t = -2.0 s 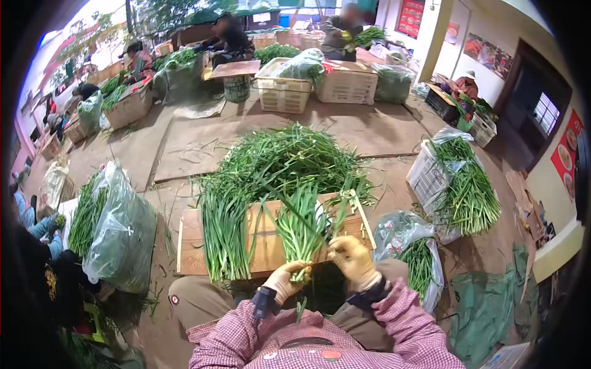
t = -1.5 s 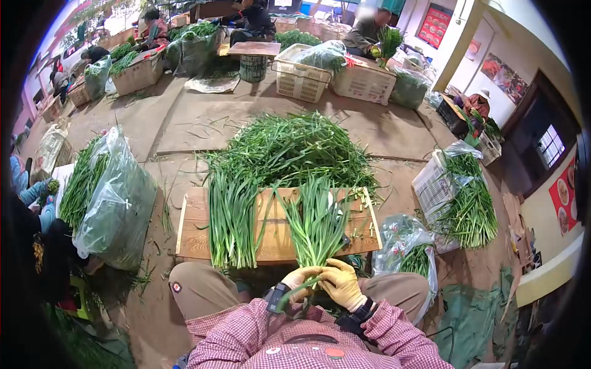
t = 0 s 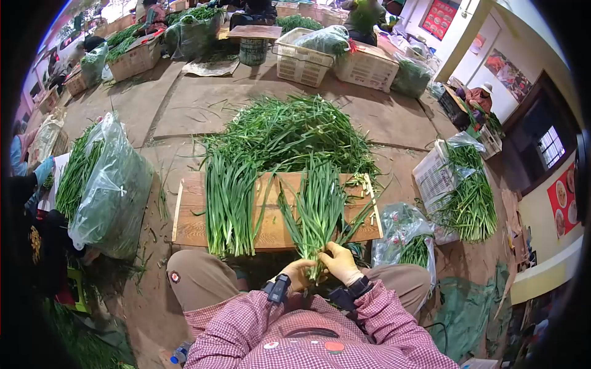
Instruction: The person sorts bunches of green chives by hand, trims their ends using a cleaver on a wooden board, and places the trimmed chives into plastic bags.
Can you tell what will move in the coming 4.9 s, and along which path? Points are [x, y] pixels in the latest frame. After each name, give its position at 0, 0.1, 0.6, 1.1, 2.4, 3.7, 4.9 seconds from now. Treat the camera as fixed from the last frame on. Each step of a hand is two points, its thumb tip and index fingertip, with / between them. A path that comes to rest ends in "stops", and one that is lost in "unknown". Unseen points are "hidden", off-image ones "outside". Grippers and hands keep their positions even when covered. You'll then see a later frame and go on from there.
bunch of green chives: [319, 214] [319, 214] [316, 216] [317, 216] [366, 184] [228, 200] [221, 249]
left hand: [313, 260]/[321, 257] [306, 252]/[319, 254] [312, 261]/[319, 262] [313, 260]/[319, 261] [347, 196]/[347, 185] [202, 180]/[208, 178] [264, 256]/[250, 229]
right hand: [320, 255]/[324, 250] [320, 256]/[322, 253] [327, 307]/[322, 304] [327, 253]/[324, 268] [354, 203]/[345, 192] [343, 230]/[340, 224] [314, 248]/[313, 250]

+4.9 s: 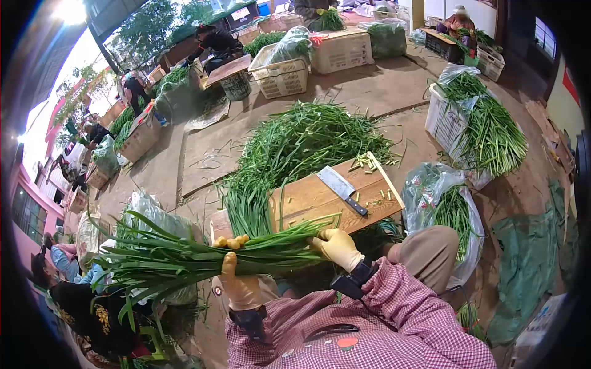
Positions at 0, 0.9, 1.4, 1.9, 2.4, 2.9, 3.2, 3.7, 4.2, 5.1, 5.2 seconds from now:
bunch of green chives: [217, 260] [217, 262] [226, 262] [231, 258] [237, 258] [238, 258] [234, 258] [239, 257] [235, 258] [202, 265] [202, 264]
left hand: [233, 256]/[222, 239] [223, 262]/[217, 248] [211, 264]/[207, 250] [214, 263]/[209, 244] [209, 262]/[206, 247] [212, 260]/[209, 246] [197, 262]/[197, 250] [198, 260]/[202, 248] [196, 260]/[199, 245] [165, 265]/[166, 256] [167, 264]/[167, 255]
right hand: [310, 241]/[315, 244] [313, 232]/[312, 238] [355, 235]/[358, 235] [313, 244]/[324, 239] [317, 258]/[324, 244] [312, 250]/[306, 242] [339, 254]/[343, 245] [318, 247]/[310, 244] [325, 256]/[324, 234] [328, 284]/[333, 280] [317, 266]/[315, 262]

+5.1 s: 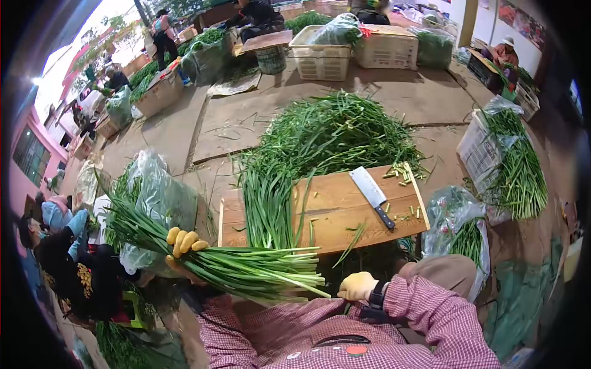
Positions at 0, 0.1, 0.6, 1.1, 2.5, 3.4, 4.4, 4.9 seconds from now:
bunch of green chives: [214, 264] [214, 261] [208, 251] [201, 262] [209, 280] [213, 287] [209, 303] [211, 298]
left hand: [169, 259]/[170, 245] [171, 257]/[172, 244] [173, 249]/[173, 236] [196, 279]/[188, 262] [175, 281]/[169, 265] [176, 285]/[176, 287] [244, 345]/[241, 337] [189, 319]/[175, 306]
right hand: [342, 296]/[346, 292] [336, 275]/[333, 270] [338, 290]/[331, 283] [295, 272]/[293, 276] [329, 309]/[322, 316] [337, 296]/[332, 288] [321, 273]/[313, 277] [358, 276]/[363, 262]

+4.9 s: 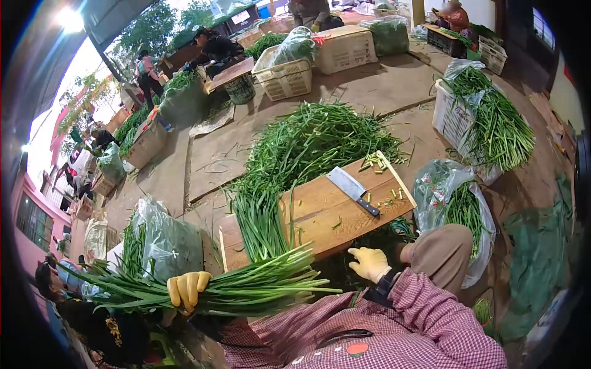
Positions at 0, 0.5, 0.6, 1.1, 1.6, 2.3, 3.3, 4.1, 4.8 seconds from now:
bunch of green chives: [205, 293] [211, 268] [225, 246] [273, 195] [225, 211] [268, 202] [281, 212] [286, 211] [286, 211]
bunch of green chives: [260, 225] [260, 225] [260, 225] [260, 225] [260, 225] [260, 225] [251, 218] stops
left hand: [189, 312]/[177, 303] [197, 280]/[195, 272] [222, 249]/[219, 236] [265, 183]/[268, 182] [213, 195]/[218, 191] [269, 191]/[267, 192] [270, 238]/[248, 231] [275, 243]/[254, 222] [273, 242]/[257, 223]
right hand: [350, 265]/[353, 252] [320, 258]/[317, 226] [312, 266]/[300, 225] [320, 252]/[309, 252] [330, 302]/[332, 302] [274, 240]/[283, 223] [288, 238]/[293, 239] [302, 247]/[311, 249] [296, 236]/[300, 232]

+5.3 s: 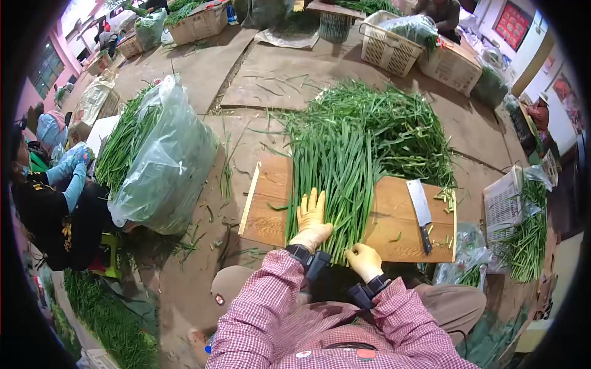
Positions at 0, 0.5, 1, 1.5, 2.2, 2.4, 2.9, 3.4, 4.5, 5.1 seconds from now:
left hand: [327, 225]/[322, 192] [329, 226]/[323, 193] [331, 226]/[323, 193] [332, 227]/[322, 192] [355, 232]/[341, 196] [355, 234]/[343, 196] [360, 236]/[349, 198] [356, 218]/[337, 184] [319, 222]/[297, 200] [328, 220]/[290, 200]
right hand: [346, 252]/[354, 254] [351, 251]/[362, 245] [359, 236]/[359, 240] [364, 258]/[363, 250] [356, 229]/[359, 229] [357, 228]/[363, 227] [362, 240]/[365, 236] [389, 282]/[391, 276] [338, 238]/[344, 239] [344, 239]/[346, 231]

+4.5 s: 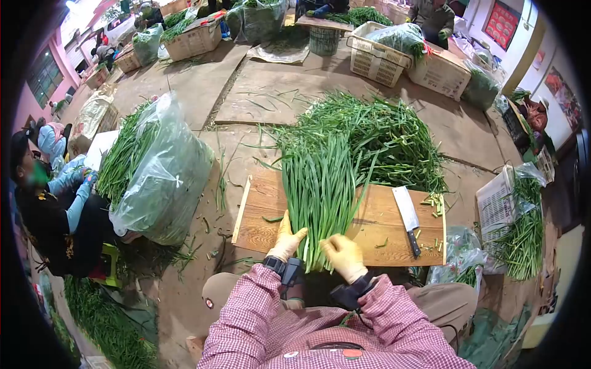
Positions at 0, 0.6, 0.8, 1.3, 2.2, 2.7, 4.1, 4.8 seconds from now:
bunch of green chives: [329, 201] [332, 198] [331, 196] [328, 197] [318, 206] stops
left hand: [307, 230]/[286, 210] [314, 228]/[279, 210] [316, 228]/[284, 209] [323, 234]/[289, 209] [382, 270]/[392, 242] [379, 289]/[383, 271] [370, 291]/[370, 279] [365, 291]/[365, 283]
right hand: [322, 243]/[329, 245] [328, 244]/[330, 237] [336, 233]/[343, 226] [324, 231]/[333, 231] [448, 327]/[447, 327] [447, 316]/[450, 313] [442, 315]/[444, 316] [456, 314]/[459, 314]

